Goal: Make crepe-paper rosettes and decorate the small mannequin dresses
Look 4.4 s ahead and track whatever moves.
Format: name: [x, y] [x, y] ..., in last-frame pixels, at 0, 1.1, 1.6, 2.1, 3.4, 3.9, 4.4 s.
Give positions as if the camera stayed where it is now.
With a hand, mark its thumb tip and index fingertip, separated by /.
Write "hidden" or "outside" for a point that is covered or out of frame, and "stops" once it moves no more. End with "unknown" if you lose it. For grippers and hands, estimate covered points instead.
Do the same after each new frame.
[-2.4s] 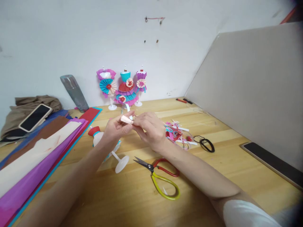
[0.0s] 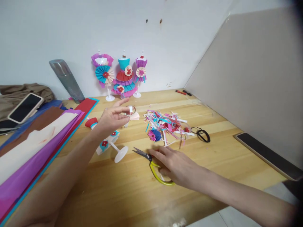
scissors with red and yellow handles: [154, 163] [164, 132] [163, 133] [164, 138] [154, 166] stops
pale pink folded paper bow: [133, 117] [133, 122] [133, 123] [134, 123] [136, 123] [138, 150] [139, 148]
white tape strip: [131, 110] [135, 114] [135, 116] [134, 113] [134, 112] [127, 114] [129, 122]
left hand: [134, 120]/[135, 113] [135, 126]/[138, 118] [136, 127]/[138, 120] [134, 126]/[137, 116] [136, 122]/[137, 114] [130, 111]/[130, 109] [134, 116]/[135, 115]
right hand: [164, 167]/[148, 154] [159, 138]/[158, 133] [153, 138]/[158, 138] [156, 147]/[157, 141] [138, 121]/[142, 126] [139, 149]/[140, 148] [133, 113]/[130, 115]

